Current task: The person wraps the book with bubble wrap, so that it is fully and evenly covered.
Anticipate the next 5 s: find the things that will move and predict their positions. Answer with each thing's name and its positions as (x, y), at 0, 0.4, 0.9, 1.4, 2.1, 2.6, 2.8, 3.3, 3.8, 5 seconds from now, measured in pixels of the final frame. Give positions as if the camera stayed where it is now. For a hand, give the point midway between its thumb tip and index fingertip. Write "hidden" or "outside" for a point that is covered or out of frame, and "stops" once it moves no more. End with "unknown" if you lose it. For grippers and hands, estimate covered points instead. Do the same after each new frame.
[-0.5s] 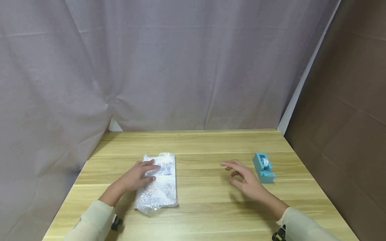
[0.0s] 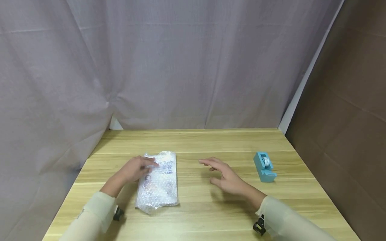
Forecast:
small strip of clear tape: (201, 163) (187, 163) (178, 160) (165, 162) (154, 167) (148, 172) (147, 174) hidden hidden hidden
right hand: (211, 169) (198, 170) (188, 168) (177, 170) (165, 177) (158, 181) (155, 181) (157, 180) (158, 181) (161, 180)

